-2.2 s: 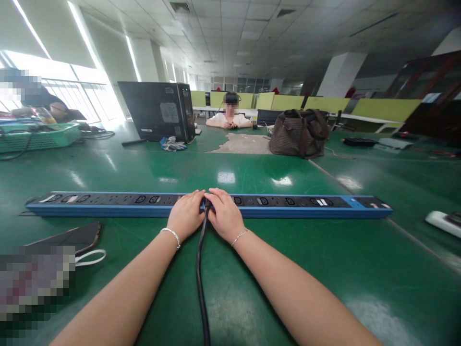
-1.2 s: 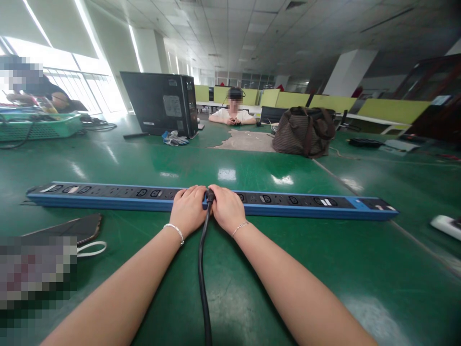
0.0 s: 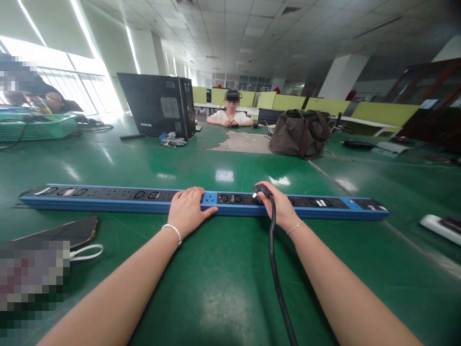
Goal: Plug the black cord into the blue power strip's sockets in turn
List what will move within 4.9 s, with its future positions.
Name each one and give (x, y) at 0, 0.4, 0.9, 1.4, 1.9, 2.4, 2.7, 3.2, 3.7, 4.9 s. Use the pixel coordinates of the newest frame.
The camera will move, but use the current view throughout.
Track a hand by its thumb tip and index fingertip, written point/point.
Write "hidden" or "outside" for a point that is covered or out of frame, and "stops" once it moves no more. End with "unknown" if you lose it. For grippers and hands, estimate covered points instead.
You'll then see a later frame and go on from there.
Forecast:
black power cord with plug: (262, 190) (255, 193) (252, 198) (253, 198) (253, 199) (253, 200) (253, 200) (254, 199) (253, 198) (261, 193)
right hand: (258, 193)/(255, 187) (253, 196)/(250, 189) (251, 201)/(248, 193) (250, 201)/(249, 194) (247, 198)/(248, 194) (249, 199)/(248, 193) (248, 199)/(248, 193) (249, 199)/(251, 193) (248, 199)/(250, 194) (254, 192)/(253, 189)

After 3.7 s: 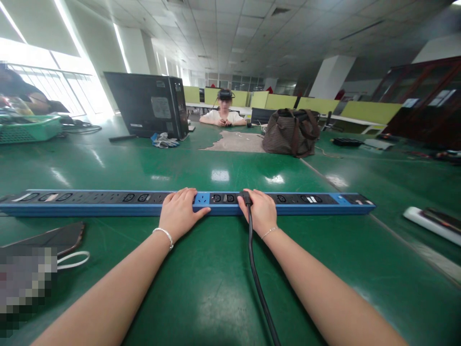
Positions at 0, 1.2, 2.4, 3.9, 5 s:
black power cord with plug: (246, 197) (253, 192) (299, 196) (301, 198) (317, 190)
right hand: (241, 198)/(242, 193) (246, 191)/(245, 188) (296, 193)/(292, 191) (295, 197)/(293, 192) (319, 190)/(312, 186)

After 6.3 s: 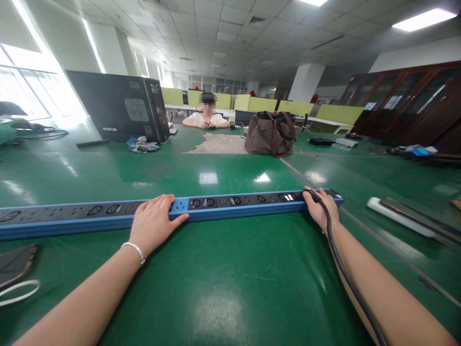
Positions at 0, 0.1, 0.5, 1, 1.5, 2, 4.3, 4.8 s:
black power cord with plug: (313, 194) (312, 193) (313, 194) (312, 194) (312, 195) (326, 189) (321, 190) (312, 189)
right hand: (306, 193)/(304, 188) (306, 193)/(303, 189) (306, 194)/(302, 189) (305, 193)/(302, 189) (305, 193)/(302, 190) (330, 187)/(324, 184) (327, 189)/(320, 187) (314, 189)/(309, 187)

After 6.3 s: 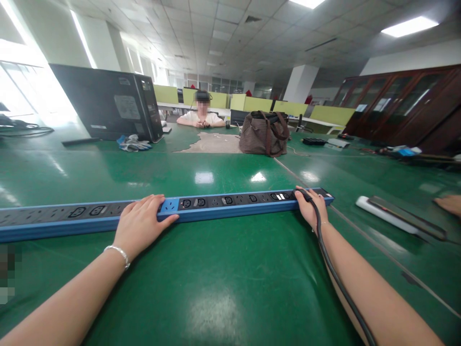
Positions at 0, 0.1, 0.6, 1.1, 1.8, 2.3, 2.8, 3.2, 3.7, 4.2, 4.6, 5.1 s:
black power cord with plug: (304, 194) (304, 193) (303, 193) (305, 188) (271, 191) (271, 193) (271, 196) (271, 195) (270, 197) (270, 196) (272, 191) (232, 197)
right hand: (297, 193)/(294, 188) (297, 192)/(295, 188) (298, 192)/(294, 189) (308, 187)/(303, 186) (270, 188)/(266, 187) (265, 192)/(264, 189) (264, 196)/(265, 189) (264, 194)/(263, 190) (264, 196)/(266, 189) (265, 194)/(262, 191) (276, 189)/(269, 187) (227, 197)/(223, 193)

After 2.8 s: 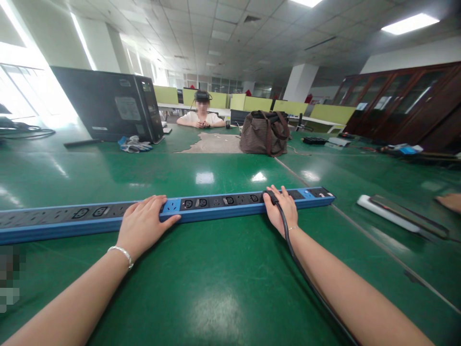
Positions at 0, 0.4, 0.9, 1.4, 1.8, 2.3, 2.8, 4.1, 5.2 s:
black power cord with plug: (272, 196) (272, 195) (271, 197) (271, 196) (273, 191) (233, 197) (220, 195) (218, 200) (217, 201)
right hand: (265, 196)/(266, 189) (265, 194)/(263, 190) (265, 196)/(267, 189) (266, 194)/(263, 191) (277, 189)/(270, 187) (228, 197)/(224, 194) (214, 194)/(216, 184) (211, 198)/(214, 195) (212, 199)/(213, 197)

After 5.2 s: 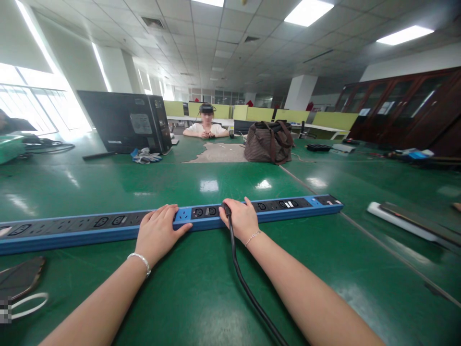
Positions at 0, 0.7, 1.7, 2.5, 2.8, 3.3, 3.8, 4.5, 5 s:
black power cord with plug: (226, 210) (227, 210) (227, 213) (227, 212) (226, 210) (226, 210) (227, 209) (243, 195) (213, 215)
left hand: (189, 223)/(179, 208) (189, 223)/(179, 208) (189, 222)/(178, 208) (189, 223)/(178, 208) (188, 222)/(178, 208) (188, 222)/(177, 209) (189, 223)/(180, 208) (188, 223)/(179, 208) (199, 230)/(192, 204)
right hand: (222, 208)/(222, 206) (223, 211)/(222, 202) (224, 213)/(221, 205) (224, 213)/(221, 205) (224, 213)/(222, 204) (224, 212)/(221, 204) (224, 212)/(223, 204) (238, 195)/(241, 191) (210, 220)/(217, 210)

